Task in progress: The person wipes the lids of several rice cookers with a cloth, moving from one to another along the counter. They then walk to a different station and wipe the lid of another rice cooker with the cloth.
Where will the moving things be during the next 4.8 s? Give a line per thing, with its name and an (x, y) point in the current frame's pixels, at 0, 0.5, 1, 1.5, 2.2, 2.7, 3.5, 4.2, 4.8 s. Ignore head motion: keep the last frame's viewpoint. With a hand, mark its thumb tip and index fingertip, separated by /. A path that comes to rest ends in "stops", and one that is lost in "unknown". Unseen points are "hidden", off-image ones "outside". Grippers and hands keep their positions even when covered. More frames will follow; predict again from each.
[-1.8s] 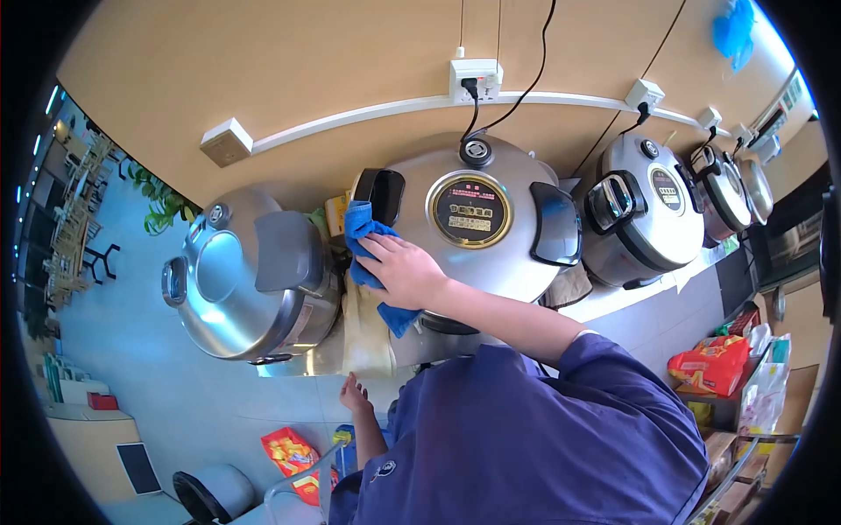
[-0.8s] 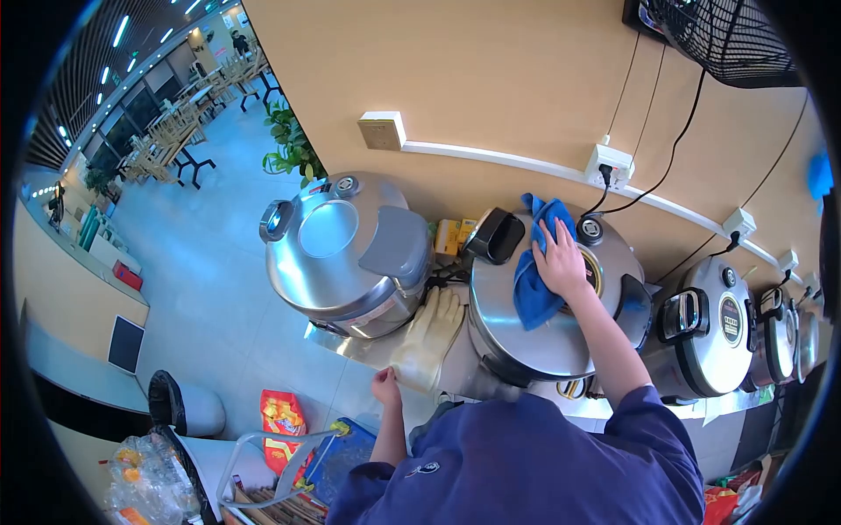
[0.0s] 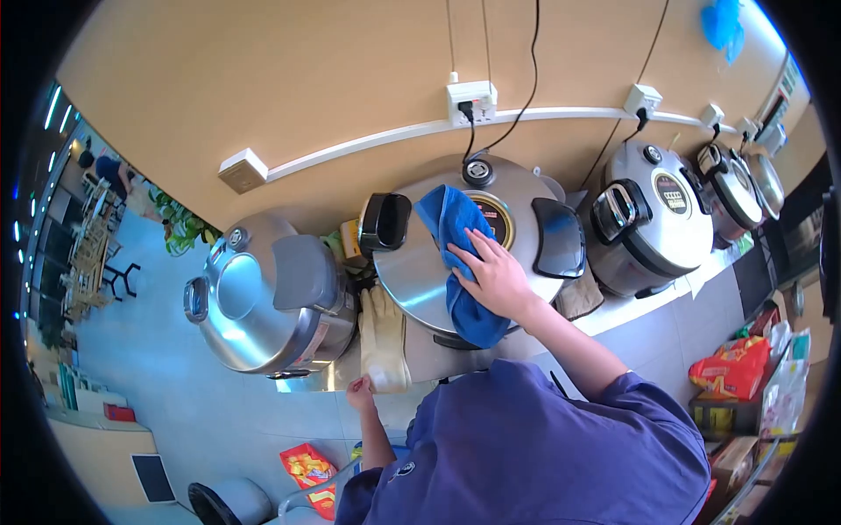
blue cloth: (460, 262) (493, 248) (499, 201) (502, 208) (501, 268) (506, 207) (504, 274) (456, 255) (427, 214)
right hand: (458, 274)/(454, 244) (494, 234)/(510, 201) (473, 185)/(506, 150) (486, 208)/(520, 175) (498, 292)/(513, 247) (485, 202)/(523, 169) (510, 311)/(512, 271) (437, 266)/(450, 218) (397, 216)/(422, 170)

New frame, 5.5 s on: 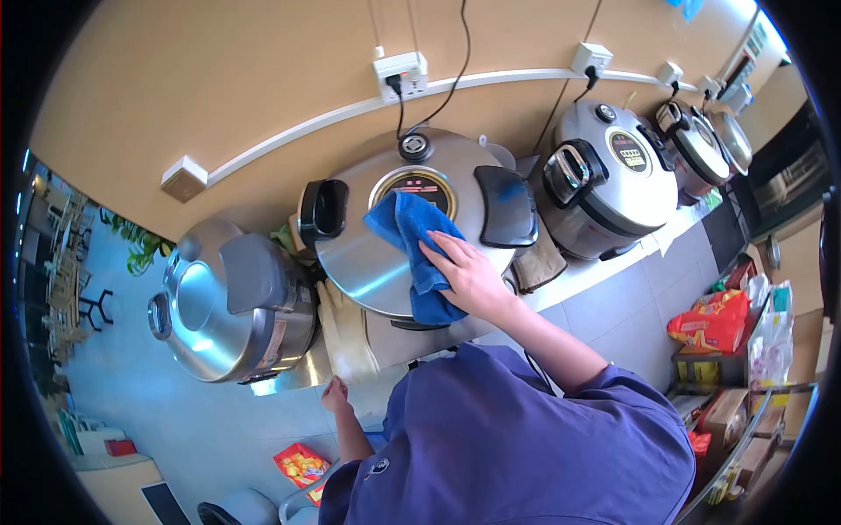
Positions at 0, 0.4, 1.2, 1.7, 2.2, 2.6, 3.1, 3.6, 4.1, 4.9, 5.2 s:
blue cloth: (418, 249) (484, 214) (490, 261) (484, 309) (464, 336) (437, 345) (367, 320) (312, 299) (323, 282) (333, 300) (317, 304)
left hand: (334, 375)/(335, 379) (331, 380)/(332, 383) (434, 443)/(432, 441) (427, 439)/(424, 436) (439, 445)/(438, 444) (406, 434)/(408, 434) (388, 450)/(390, 450) (365, 460)/(368, 460) (359, 449)/(363, 450) (371, 462)/(375, 461) (336, 431)/(340, 431)
right hand: (443, 286)/(426, 244) (496, 219)/(497, 179) (486, 304)/(496, 276) (471, 312)/(493, 285) (464, 311)/(454, 315) (440, 323)/(427, 325) (371, 306)/(361, 308) (315, 290)/(308, 283) (341, 294)/(333, 275) (358, 318)/(357, 309) (360, 326)/(340, 313)

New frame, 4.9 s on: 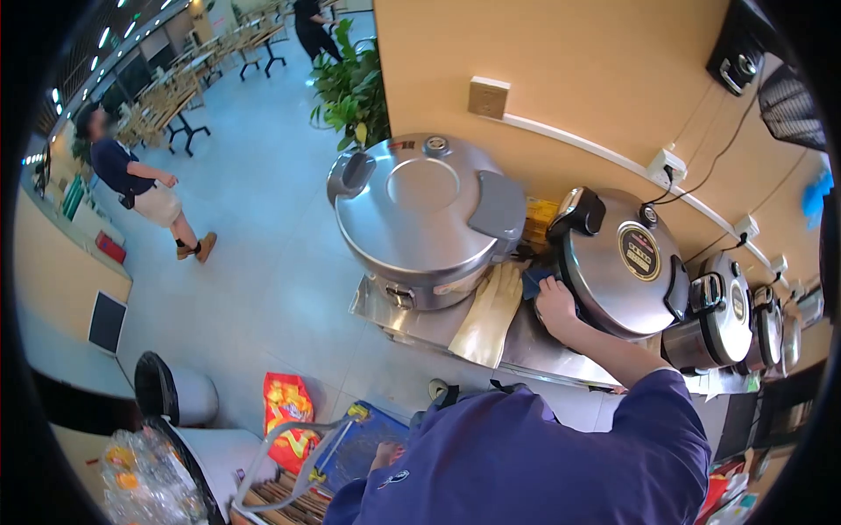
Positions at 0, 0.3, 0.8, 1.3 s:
blue cloth: (534, 280) (565, 271) (637, 278) (626, 238)
left hand: (398, 440)/(401, 440) (395, 393)/(396, 395) (461, 400)/(455, 402) (463, 432)/(457, 434)
right hand: (548, 305)/(547, 299) (585, 307)/(581, 288) (638, 306)/(645, 283) (619, 253)/(634, 226)

